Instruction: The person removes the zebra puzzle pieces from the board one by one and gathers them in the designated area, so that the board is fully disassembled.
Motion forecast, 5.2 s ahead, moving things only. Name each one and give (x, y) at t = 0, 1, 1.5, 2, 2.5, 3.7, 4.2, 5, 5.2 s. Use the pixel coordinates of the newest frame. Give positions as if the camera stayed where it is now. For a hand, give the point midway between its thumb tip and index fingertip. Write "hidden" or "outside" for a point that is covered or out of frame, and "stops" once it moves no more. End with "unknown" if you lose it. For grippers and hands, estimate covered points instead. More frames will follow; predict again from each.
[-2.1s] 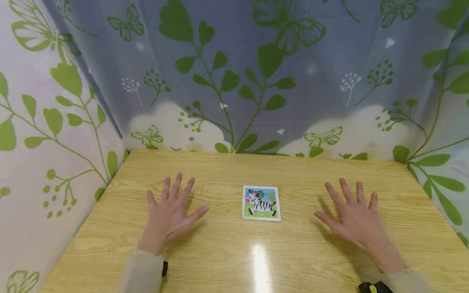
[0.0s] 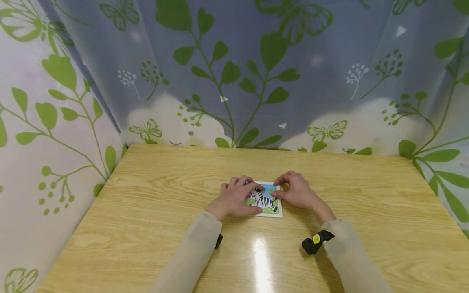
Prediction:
blue sky and green tree corner puzzle piece: (272, 190) (272, 190) (272, 190) (272, 190) (272, 189) (273, 188) (280, 182) (312, 182) (318, 182)
right hand: (271, 187) (271, 187) (272, 187) (272, 187) (272, 187) (274, 185) (282, 179) (313, 179) (317, 179)

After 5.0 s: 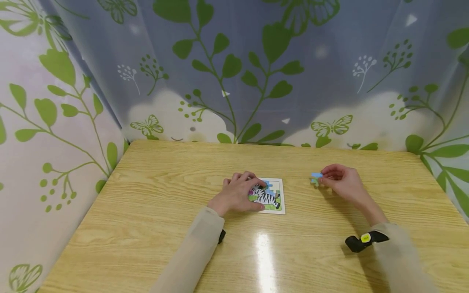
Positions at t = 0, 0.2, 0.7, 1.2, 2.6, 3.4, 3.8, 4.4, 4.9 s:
blue sky and green tree corner puzzle piece: (316, 178) (321, 179) (328, 180) stops
right hand: (316, 175) (321, 176) (326, 177) (326, 177) (276, 192) (276, 192) (276, 192) (276, 190) (279, 187)

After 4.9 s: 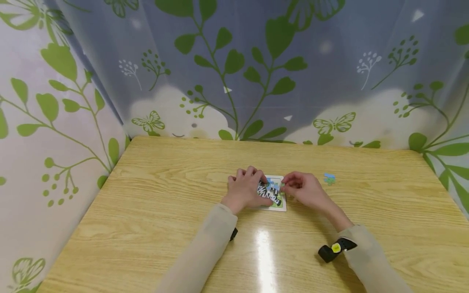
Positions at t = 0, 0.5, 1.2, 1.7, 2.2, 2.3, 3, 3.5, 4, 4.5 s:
zebra rump and tail puzzle piece: (276, 188) (317, 190) (329, 192) stops
left hand: (269, 190) (267, 189) (260, 192) (259, 192) (259, 194) stops
right hand: (281, 184) (317, 185) (328, 188) (326, 186) (295, 190) (290, 192) (274, 197) stops

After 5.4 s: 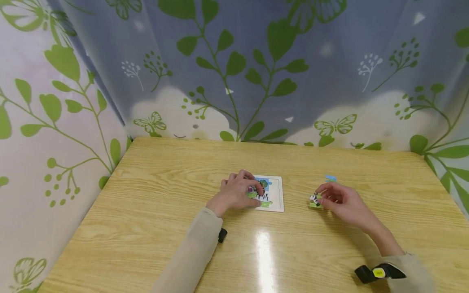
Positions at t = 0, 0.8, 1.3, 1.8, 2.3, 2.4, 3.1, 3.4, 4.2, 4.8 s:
zebra hind leg corner puzzle piece: (316, 201) (337, 207) stops
left hand: (260, 198) (260, 198) (260, 197) (259, 188) (257, 184) stops
right hand: (313, 195) (333, 201) (331, 200) (317, 191) (279, 181) (274, 181) (269, 182) (270, 182) (269, 179) (274, 176)

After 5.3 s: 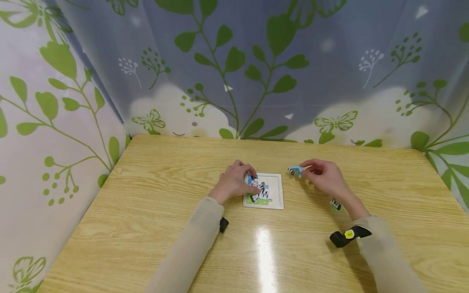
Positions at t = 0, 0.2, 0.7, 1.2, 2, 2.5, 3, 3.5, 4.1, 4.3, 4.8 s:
blue sky and zebra ear puzzle piece: (295, 171) (304, 170) (312, 173) stops
right hand: (298, 169) (306, 169) (313, 170) (313, 171) (276, 182) (264, 185) (262, 186) (263, 186) (263, 184) (263, 183) (266, 180)

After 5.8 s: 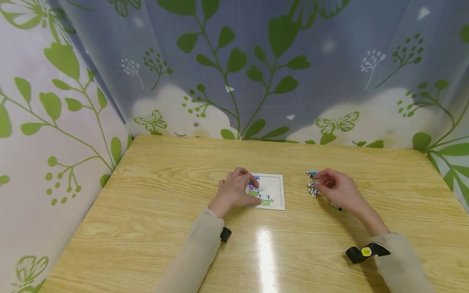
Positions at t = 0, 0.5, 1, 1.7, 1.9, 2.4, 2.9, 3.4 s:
right hand: (310, 181) (312, 183) (309, 182) (273, 195) (269, 197) (267, 199) (268, 197) (279, 194)

